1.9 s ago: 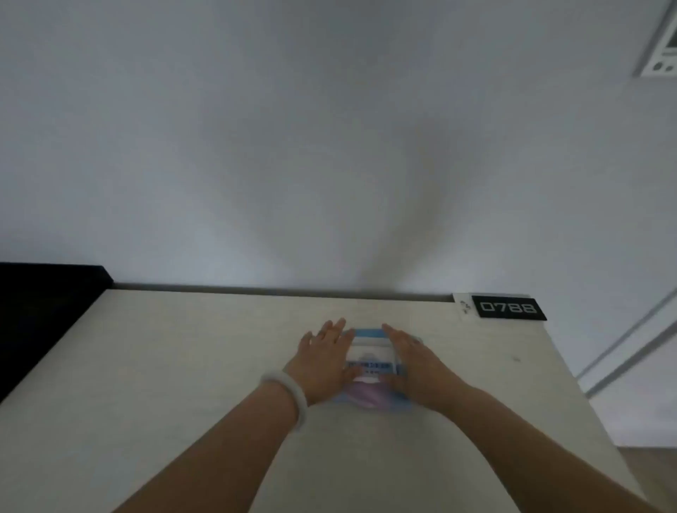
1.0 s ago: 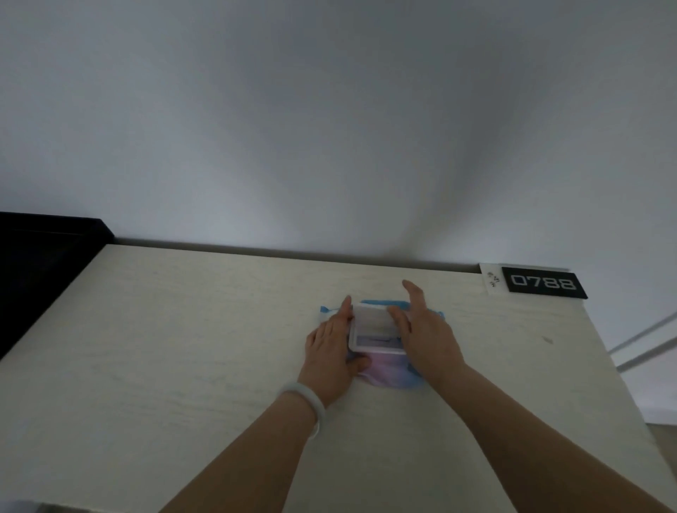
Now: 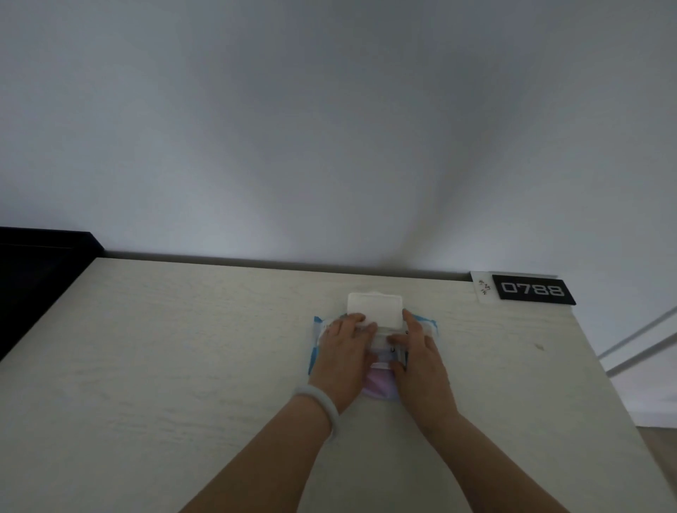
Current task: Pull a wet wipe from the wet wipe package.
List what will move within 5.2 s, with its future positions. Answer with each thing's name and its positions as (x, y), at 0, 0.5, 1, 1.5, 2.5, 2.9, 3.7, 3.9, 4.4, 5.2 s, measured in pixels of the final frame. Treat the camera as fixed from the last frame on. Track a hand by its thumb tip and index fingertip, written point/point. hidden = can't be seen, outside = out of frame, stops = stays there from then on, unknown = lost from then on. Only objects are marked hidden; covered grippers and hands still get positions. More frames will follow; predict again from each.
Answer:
white wet wipe: hidden hidden hidden hidden (367, 339) (365, 339) (467, 323) (461, 384) (423, 403) (384, 382)
left hand: (374, 355)/(372, 331) (373, 347)/(364, 335) (354, 335)/(355, 330) (353, 337)/(353, 338) (348, 339)/(350, 331) (348, 339)/(349, 333) (371, 342)/(369, 343) (388, 370)/(387, 337) (381, 347)/(391, 319) (372, 372)/(378, 338)
right hand: (392, 355)/(405, 311) (377, 358)/(385, 329) (374, 345)/(373, 345) (366, 346)/(364, 337) (379, 323)/(379, 328) (371, 334)/(384, 343) (485, 280)/(480, 287) (460, 310)/(457, 318) (426, 341)/(422, 345) (394, 386)/(391, 358)

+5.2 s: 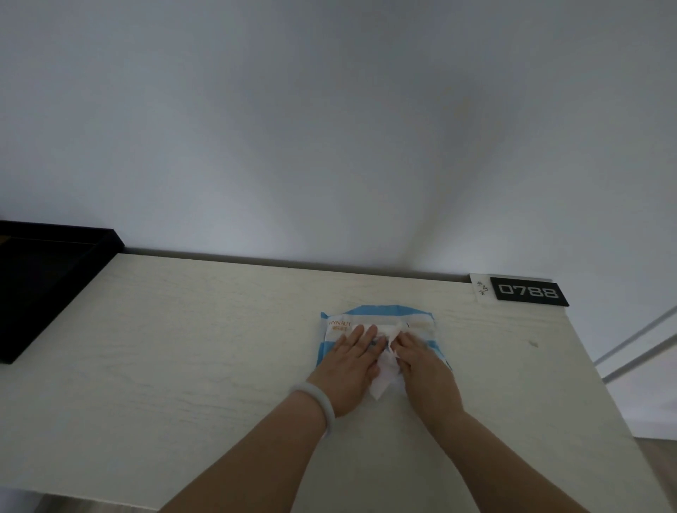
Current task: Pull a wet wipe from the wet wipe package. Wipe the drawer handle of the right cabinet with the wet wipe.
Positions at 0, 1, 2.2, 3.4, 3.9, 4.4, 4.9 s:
white wet wipe: (387, 372) (437, 495) outside outside outside outside outside
left hand: (376, 361)/(382, 331) (430, 439)/(414, 452) outside/(452, 503) outside/(448, 495) stops
right hand: (397, 376)/(394, 350) (457, 453)/(443, 453) outside outside outside outside outside

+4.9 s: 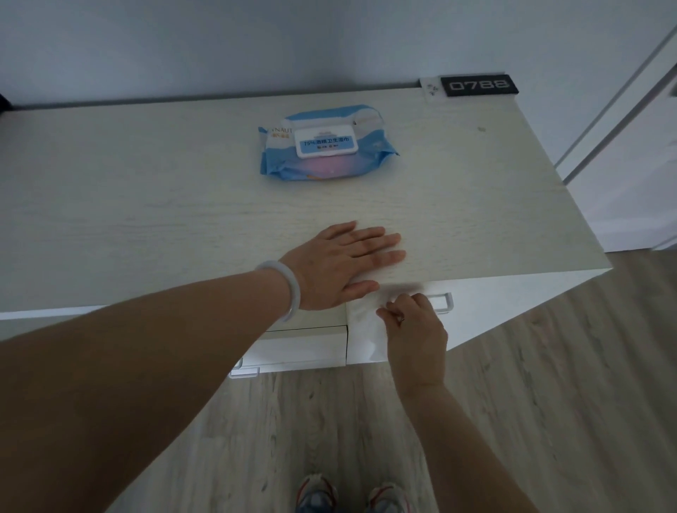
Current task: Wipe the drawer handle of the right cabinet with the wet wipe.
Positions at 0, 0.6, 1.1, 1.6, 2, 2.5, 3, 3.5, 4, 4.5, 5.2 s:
white wet wipe: (384, 323) (377, 330) (382, 335) (407, 331) (409, 321) (423, 315) (433, 317) (412, 329) (379, 334) (381, 339) (399, 338)
right hand: (381, 312)/(390, 317) (385, 309)/(388, 320) (390, 312)/(386, 317) (417, 317)/(408, 316) (414, 310)/(410, 309) (433, 315)/(431, 306) (447, 311)/(445, 307) (429, 307)/(422, 305) (389, 310)/(388, 311) (401, 306)/(400, 312) (401, 311)/(402, 313)

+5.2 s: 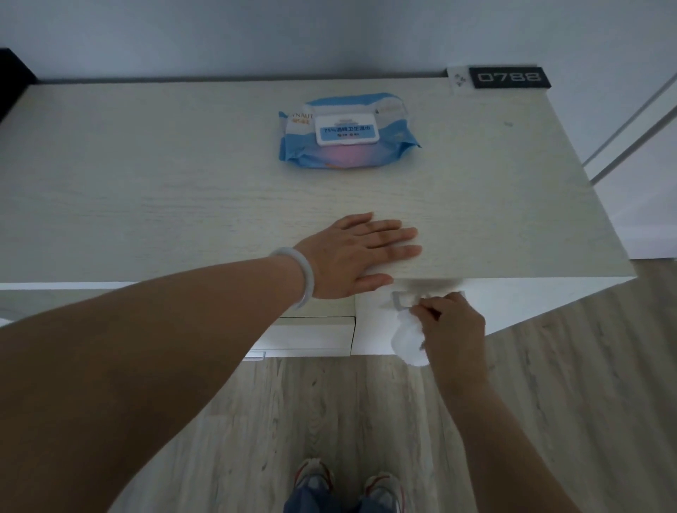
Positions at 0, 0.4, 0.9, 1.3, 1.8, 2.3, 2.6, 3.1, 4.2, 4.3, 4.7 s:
white wet wipe: (409, 334) (439, 316) (412, 315) (444, 327) (472, 325) (453, 312) (458, 314) (453, 310) (423, 314) (431, 317) (445, 314)
right hand: (413, 307)/(413, 309) (447, 313)/(446, 311) (419, 315)/(421, 320) (454, 311)/(453, 311) (495, 302)/(498, 295) (461, 311)/(471, 329) (461, 307)/(474, 323) (459, 296)/(457, 301) (426, 307)/(425, 307) (441, 306)/(439, 307) (450, 304)/(450, 302)

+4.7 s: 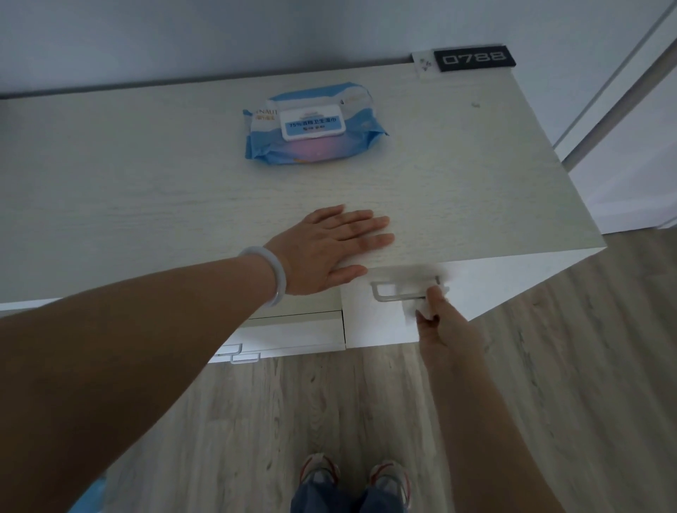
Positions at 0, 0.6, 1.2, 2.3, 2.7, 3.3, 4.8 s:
white wet wipe: (423, 299) (360, 298) (436, 297) (424, 292) (396, 299) (382, 299) (425, 294)
right hand: (427, 290)/(427, 287) (363, 285)/(365, 284) (433, 282)/(435, 281) (421, 291)/(426, 298) (402, 288)/(401, 297) (385, 289)/(385, 301) (424, 291)/(434, 291)

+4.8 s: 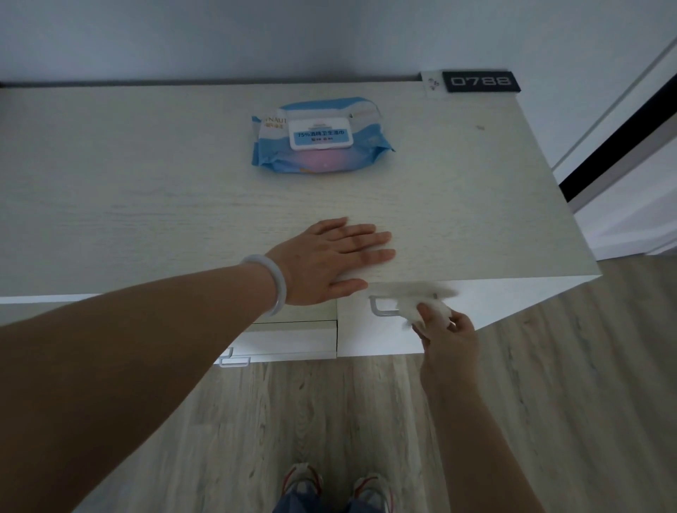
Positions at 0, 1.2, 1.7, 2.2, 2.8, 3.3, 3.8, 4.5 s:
white wet wipe: (423, 310) (390, 311) (424, 305) (389, 309) (413, 311) (426, 308) (420, 309) (371, 303)
left hand: (362, 277)/(387, 246) (363, 277)/(387, 245) (363, 277)/(387, 245) (362, 278)/(387, 245) (287, 293)/(317, 263) (328, 334)/(331, 269) (316, 332)/(333, 267) (310, 328)/(333, 264)
right hand: (423, 307)/(432, 308) (389, 302)/(387, 301) (433, 302)/(420, 303) (392, 306)/(391, 306) (414, 300)/(420, 309) (450, 293)/(459, 291) (435, 306)/(431, 313) (372, 308)/(377, 310)

